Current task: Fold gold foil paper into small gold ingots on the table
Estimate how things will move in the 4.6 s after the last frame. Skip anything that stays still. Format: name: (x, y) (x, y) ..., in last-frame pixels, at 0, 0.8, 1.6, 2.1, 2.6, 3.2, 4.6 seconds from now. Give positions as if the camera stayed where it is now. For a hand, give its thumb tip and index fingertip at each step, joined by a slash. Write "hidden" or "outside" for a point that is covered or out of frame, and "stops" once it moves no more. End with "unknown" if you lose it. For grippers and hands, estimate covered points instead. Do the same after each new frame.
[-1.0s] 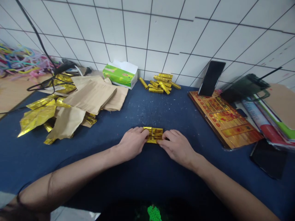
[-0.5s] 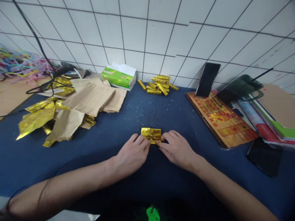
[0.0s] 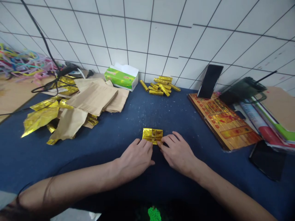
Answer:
left hand: (153, 163)/(150, 149) (153, 165)/(155, 142) (146, 144)/(150, 142) (143, 140)/(149, 142) (146, 141)/(152, 137) (147, 134)/(153, 135) (149, 127)/(147, 128)
right hand: (162, 149)/(159, 146) (164, 146)/(157, 143) (167, 141)/(160, 143) (165, 141)/(159, 142) (165, 141)/(158, 140) (164, 135)/(159, 135) (162, 129)/(160, 131)

